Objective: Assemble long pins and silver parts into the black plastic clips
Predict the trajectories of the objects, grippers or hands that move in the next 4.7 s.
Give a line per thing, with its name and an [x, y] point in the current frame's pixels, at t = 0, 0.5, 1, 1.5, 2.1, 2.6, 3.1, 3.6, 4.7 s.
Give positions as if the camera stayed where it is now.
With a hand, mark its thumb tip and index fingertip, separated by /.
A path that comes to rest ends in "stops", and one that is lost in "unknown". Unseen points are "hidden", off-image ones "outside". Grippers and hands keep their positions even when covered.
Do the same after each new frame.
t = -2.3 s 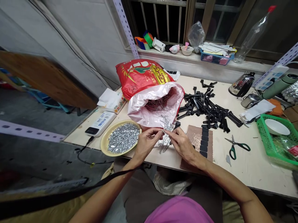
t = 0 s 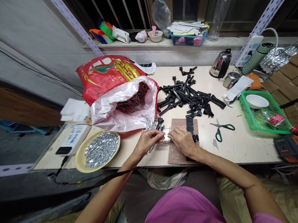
black plastic clip: [196, 138] [197, 142] [214, 124] [217, 128] [213, 143] [203, 196] hidden hidden hidden
small silver part: [165, 134] [167, 134] [189, 119] [191, 130] [188, 152] [184, 182] hidden hidden hidden
left hand: [166, 134]/[164, 137] [167, 132]/[166, 136] [178, 149]/[180, 133] [178, 149]/[180, 134] [178, 149]/[179, 133] [159, 138]/[161, 125] [98, 142]/[103, 141] [111, 135]/[115, 135] [128, 133]/[132, 133]
right hand: [169, 136]/[168, 137] [174, 137]/[169, 135] [194, 118]/[193, 120] [196, 132]/[195, 137] [193, 149]/[191, 152] [182, 179]/[187, 183] [160, 175]/[156, 176] [155, 139]/[157, 141] [142, 137]/[131, 133]

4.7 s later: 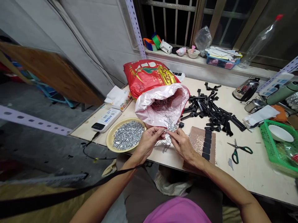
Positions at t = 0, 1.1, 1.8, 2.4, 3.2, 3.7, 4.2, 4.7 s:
black plastic clip: hidden [204, 151] [207, 154] [210, 155] hidden hidden [213, 155] hidden
small silver part: [165, 130] [176, 137] [178, 139] [182, 138] [184, 137] stops
left hand: [166, 130]/[164, 131] [178, 137]/[175, 136] [181, 138]/[178, 138] [186, 139]/[181, 138] [187, 137]/[183, 137] [188, 137]/[184, 136] stops
right hand: [171, 137]/[163, 131] [178, 139]/[179, 141] [181, 140]/[180, 142] [183, 141]/[183, 142] [187, 141]/[186, 143] [188, 142]/[187, 141] stops

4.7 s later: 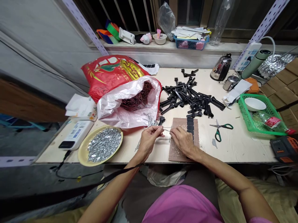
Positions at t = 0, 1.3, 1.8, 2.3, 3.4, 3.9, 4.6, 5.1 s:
black plastic clip: hidden hidden [217, 132] [213, 190] hidden hidden hidden hidden
small silver part: [164, 129] [190, 143] [191, 132] [188, 173] hidden hidden hidden hidden
small silver part: hidden hidden hidden hidden hidden [104, 135] [129, 130] [141, 130]
left hand: [163, 127]/[162, 128] [178, 144]/[180, 131] unknown
right hand: [171, 133]/[169, 133] [197, 138]/[195, 141] [196, 132]/[195, 135] [190, 172]/[193, 178] [157, 132]/[157, 134] [148, 129]/[143, 131] [138, 134]/[127, 131] [149, 134]/[143, 134]

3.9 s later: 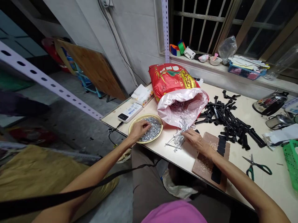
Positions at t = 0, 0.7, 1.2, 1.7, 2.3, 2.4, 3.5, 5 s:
black plastic clip: [197, 132] hidden hidden hidden hidden hidden [249, 165] [248, 173]
small silver part: [151, 125] [178, 131] [185, 135] [194, 140] [197, 140] [197, 140] [222, 148] [217, 162]
left hand: [151, 126]/[150, 128] [179, 131]/[176, 132] [188, 136]/[183, 135] [197, 141]/[193, 139] [202, 141]/[196, 139] [202, 141]/[195, 139] [204, 149]/[201, 143] [204, 164]/[210, 151]
right hand: [185, 136]/[180, 136] [181, 138]/[174, 131] [187, 141]/[182, 138] [196, 143]/[194, 145] [198, 144]/[197, 144] [199, 144]/[197, 145] [224, 150]/[221, 149] [223, 164]/[219, 165]

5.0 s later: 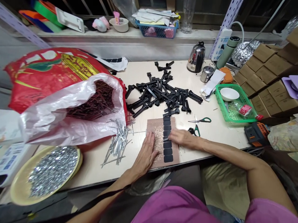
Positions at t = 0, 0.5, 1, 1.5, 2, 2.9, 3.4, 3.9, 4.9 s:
black plastic clip: [191, 131] [180, 201] hidden hidden hidden hidden hidden hidden hidden
bunch of black plastic clips: hidden hidden hidden hidden [126, 112] [116, 117] [108, 126] [111, 124] [117, 123]
small silver part: [166, 139] [161, 186] hidden hidden hidden hidden hidden hidden hidden
left hand: [156, 149]/[153, 134] [158, 149]/[155, 133] [136, 131]/[141, 127] [139, 118]/[140, 109] [130, 112]/[134, 111] [119, 110]/[126, 109] [117, 120]/[120, 119] [121, 119]/[123, 119] [127, 125]/[123, 124]
right hand: [171, 137]/[170, 140] [157, 183]/[163, 189] [144, 172]/[146, 175] [143, 110]/[143, 111] [139, 102]/[134, 101] [139, 110]/[137, 108] [133, 110]/[134, 110] [148, 110]/[148, 115] [153, 104]/[152, 103]

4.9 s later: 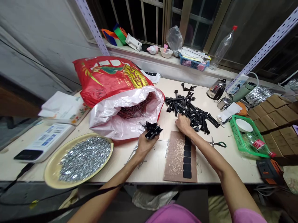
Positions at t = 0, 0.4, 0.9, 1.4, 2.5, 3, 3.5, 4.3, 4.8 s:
bunch of black plastic clips: [152, 131] [145, 133] [132, 138] [143, 139] [152, 143] [137, 143] [128, 139] [150, 148] [144, 148]
long metal pin: hidden hidden [161, 135] [159, 127] hidden hidden hidden hidden hidden
long metal pin: hidden hidden hidden hidden hidden hidden [158, 148] [151, 135] [137, 146]
left hand: [159, 135]/[156, 133] [157, 138]/[152, 134] [148, 142]/[146, 139] [153, 145]/[151, 140] [153, 148]/[150, 147] [152, 147]/[153, 141] [144, 144]/[148, 142] [155, 152]/[157, 148] [150, 153]/[149, 151]
right hand: [179, 121]/[177, 119] [159, 131]/[159, 138] [168, 130]/[165, 133] [160, 133]/[162, 132] [165, 138]/[164, 143] [162, 143]/[161, 141] [162, 148]/[164, 152] [151, 132]/[152, 124] [139, 146]/[136, 145]

